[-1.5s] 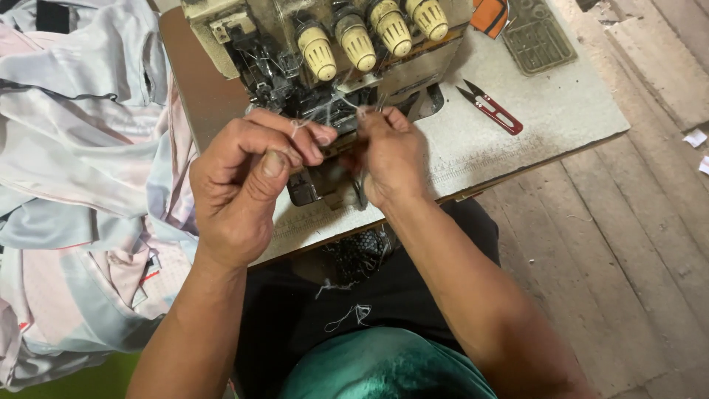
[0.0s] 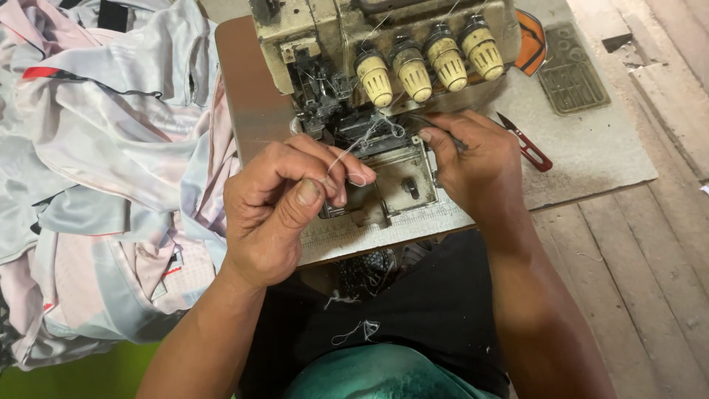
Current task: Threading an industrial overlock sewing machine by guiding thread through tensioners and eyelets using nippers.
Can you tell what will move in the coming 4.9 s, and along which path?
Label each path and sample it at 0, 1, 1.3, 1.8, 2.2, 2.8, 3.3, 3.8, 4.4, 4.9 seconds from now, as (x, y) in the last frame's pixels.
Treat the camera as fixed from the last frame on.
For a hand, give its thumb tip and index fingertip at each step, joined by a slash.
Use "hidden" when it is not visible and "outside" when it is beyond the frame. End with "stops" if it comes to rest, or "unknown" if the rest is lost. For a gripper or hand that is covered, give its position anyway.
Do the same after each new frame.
metal tweezers: (430, 124) (490, 153) (460, 185) (408, 240) (347, 253) hidden hidden (452, 247) (452, 225) (458, 246)
white thread strand: (357, 144) (363, 150) (368, 144) (375, 146) (293, 318) (382, 301) (446, 285) (448, 290) (446, 284) (463, 261)
left hand: (317, 186)/(333, 193) (326, 199)/(341, 207) (330, 196)/(346, 201) (335, 295)/(346, 302) outside (362, 249)/(380, 233) (434, 342)/(488, 348) (489, 356)/(503, 355) (463, 356)/(491, 354) (406, 241)/(441, 239)
right hand: (423, 129)/(426, 120) (449, 171)/(444, 161) (397, 168)/(383, 139) (364, 218)/(355, 191) (316, 235)/(294, 199) outside (453, 217)/(416, 231) (412, 253)/(400, 226) (419, 237)/(416, 238) (540, 254)/(555, 256)

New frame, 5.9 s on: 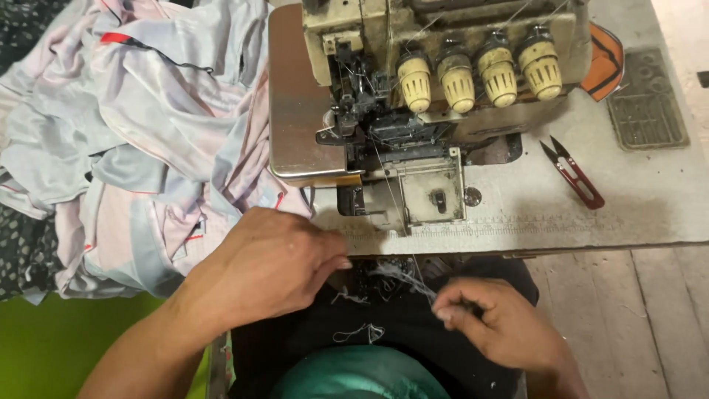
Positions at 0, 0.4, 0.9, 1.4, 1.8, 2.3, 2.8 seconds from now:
red thread nippers: (574, 174) (574, 174) (574, 174) (574, 174) (558, 164) (551, 213) (481, 230)
metal tweezers: (471, 308) (507, 330) (489, 259) (573, 207) (638, 168) stops
white thread strand: (408, 279) (447, 308) (442, 274) (434, 263) (436, 268) stops
left hand: (335, 248)/(336, 258) (391, 233)/(414, 229) (384, 237)/(409, 244) (384, 228)/(376, 234) (375, 221)/(376, 226) (421, 225)/(406, 219) (419, 211)/(423, 220)
right hand: (441, 309)/(435, 313) (473, 334)/(471, 342) (482, 261)/(473, 234) (646, 162)/(644, 127) (541, 165)/(560, 146) (526, 226)/(525, 202) (462, 241)/(478, 241)

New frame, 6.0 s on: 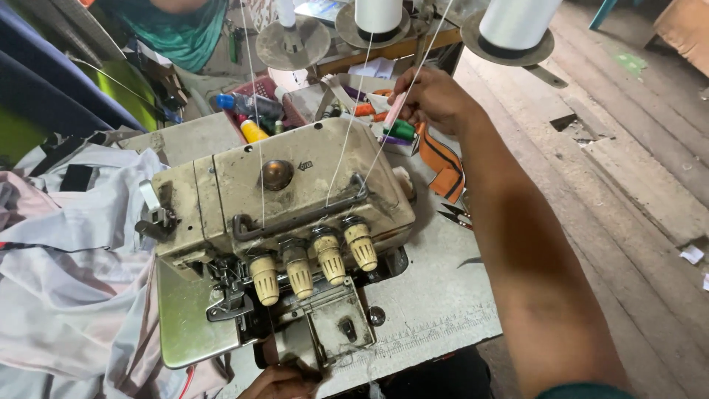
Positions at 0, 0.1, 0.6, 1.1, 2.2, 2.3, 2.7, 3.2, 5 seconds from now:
small pink thread spool: (394, 111) (398, 109) (483, 226) outside outside outside outside outside outside
left hand: (294, 393)/(306, 382) outside/(310, 381) outside outside outside outside outside outside (11, 262)/(36, 259)
right hand: (407, 99)/(395, 95) (412, 104)/(401, 99) (499, 214)/(499, 192) (368, 387)/(359, 387) outside outside outside outside outside/(213, 378)

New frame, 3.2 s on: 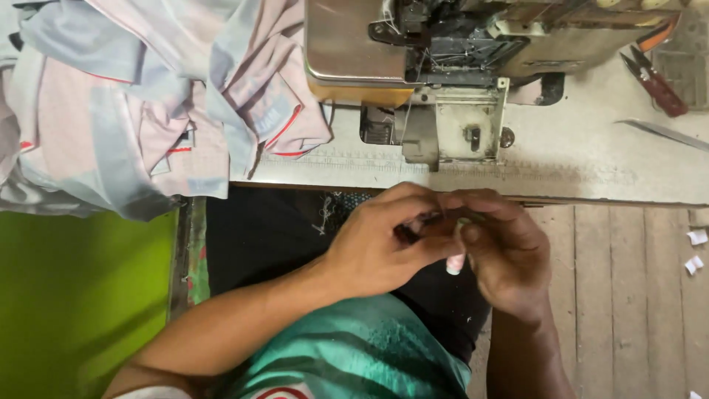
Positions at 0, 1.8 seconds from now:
small pink thread spool: (458, 249) (329, 177)
left hand: (453, 243)/(449, 220) outside
right hand: (469, 230)/(469, 204) (335, 175)/(326, 131)

